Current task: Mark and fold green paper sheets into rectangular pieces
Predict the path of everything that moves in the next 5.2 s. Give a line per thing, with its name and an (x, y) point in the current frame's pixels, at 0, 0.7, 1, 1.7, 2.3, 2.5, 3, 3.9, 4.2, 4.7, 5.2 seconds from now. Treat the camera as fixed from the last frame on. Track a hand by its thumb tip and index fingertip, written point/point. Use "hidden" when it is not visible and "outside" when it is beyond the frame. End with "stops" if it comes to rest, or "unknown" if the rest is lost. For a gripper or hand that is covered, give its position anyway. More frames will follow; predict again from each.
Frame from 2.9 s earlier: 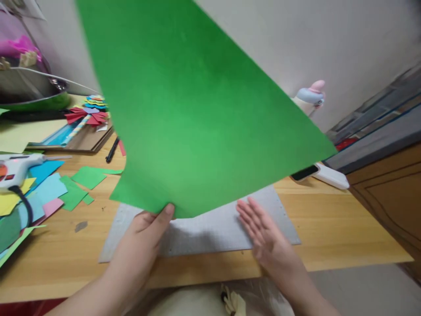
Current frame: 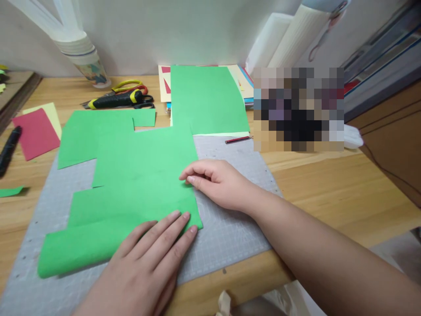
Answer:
left hand: (169, 262)/(197, 234) (174, 258)/(199, 229) (184, 257)/(199, 225) stops
right hand: (189, 179)/(180, 184) (194, 174)/(199, 195) (193, 171)/(195, 191) (194, 171)/(196, 191) (195, 174)/(199, 194) (200, 194)/(220, 205) (196, 188)/(202, 204) (197, 182)/(197, 198) stops

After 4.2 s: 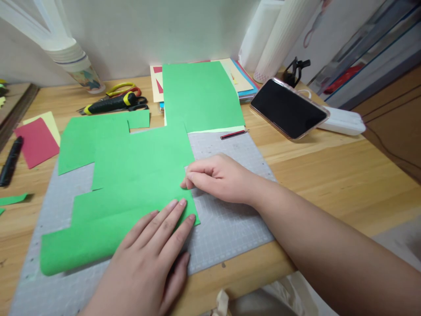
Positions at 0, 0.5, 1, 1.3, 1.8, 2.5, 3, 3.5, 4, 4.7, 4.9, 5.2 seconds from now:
green paper sheet: (125, 223) (125, 222) (125, 222) (125, 223) (125, 222) (121, 224) (131, 219) (134, 222) (125, 225) (118, 228) (119, 227) (124, 225)
left hand: (183, 253)/(196, 220) (182, 253)/(196, 220) (183, 254)/(197, 221) (183, 254)/(196, 221) (182, 253)/(196, 221) (188, 252)/(197, 231) (132, 282)/(145, 252) outside/(62, 300) (94, 301)/(117, 275) (84, 304)/(105, 283) (87, 299)/(104, 281) (91, 299)/(105, 279)
right hand: (191, 178)/(191, 195) (191, 178)/(193, 195) (191, 179)/(193, 194) (191, 178)/(192, 194) (185, 192)/(186, 184) (185, 192)/(186, 191) (186, 194)/(188, 193) (187, 195)/(191, 195) (174, 207)/(173, 204) outside/(121, 272) (110, 305)/(122, 271) (155, 278)/(157, 256)

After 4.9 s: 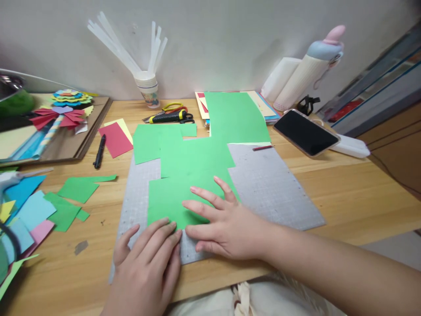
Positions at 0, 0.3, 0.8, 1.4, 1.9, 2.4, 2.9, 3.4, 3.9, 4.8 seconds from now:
green paper sheet: (191, 201) (191, 201) (193, 199) (193, 199) (193, 200) (193, 202) (205, 199) (202, 194) (210, 224) (210, 207)
left hand: (177, 245)/(185, 236) (174, 249)/(182, 237) (176, 252)/(183, 237) (202, 254)/(201, 229) (135, 258)/(164, 240) unknown
right hand: (196, 249)/(192, 234) (221, 239)/(215, 228) (262, 221)/(252, 216) (244, 230)/(231, 217) (245, 231)/(232, 217) (245, 231)/(231, 217) (261, 225)/(258, 200) (253, 233)/(230, 227) (277, 241)/(239, 235) (256, 213)/(266, 223)

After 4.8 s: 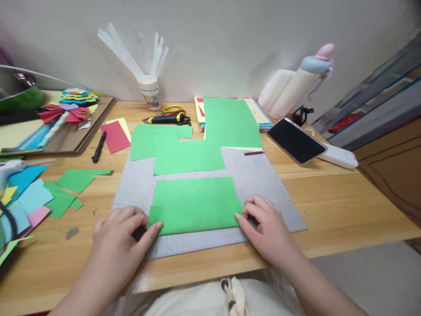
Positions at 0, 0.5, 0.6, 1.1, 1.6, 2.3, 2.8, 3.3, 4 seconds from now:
left hand: (158, 223)/(146, 231) (193, 243)/(204, 229) (194, 242)/(202, 227) (193, 241)/(197, 223) (194, 241)/(197, 221) (176, 253)/(184, 230) (130, 265)/(140, 240) (176, 247)/(185, 234) (174, 244)/(182, 232)
right hand: (239, 214)/(248, 224) (238, 213)/(246, 222) (239, 213)/(245, 219) (195, 266)/(195, 232) (244, 252)/(235, 228) (254, 250)/(244, 229) (256, 248)/(246, 230) (203, 252)/(194, 233) (252, 237)/(245, 231)

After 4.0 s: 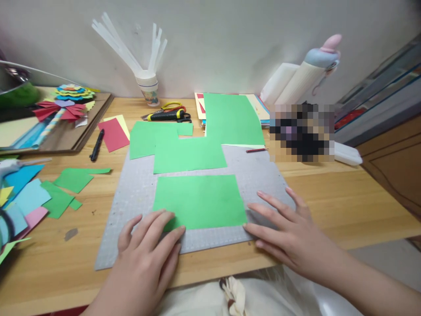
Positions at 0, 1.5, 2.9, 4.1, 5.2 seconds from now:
green paper sheet: (198, 202) (198, 203) (199, 204) (203, 214) (212, 217)
right hand: (256, 236)/(248, 230) (250, 238)/(237, 230) (240, 210)/(237, 194) (231, 200)/(222, 182) (231, 169)/(234, 171)

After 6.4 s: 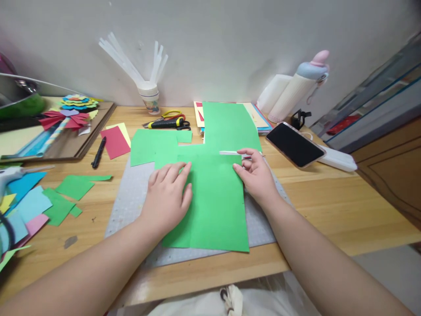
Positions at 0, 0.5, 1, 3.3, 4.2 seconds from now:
green paper sheet: (207, 201) (204, 201) (206, 201) (233, 206) (219, 172)
right hand: (233, 165)/(237, 154) (229, 172)/(228, 159) (235, 178)/(237, 166) (256, 212)/(250, 202) (256, 194)/(256, 170)

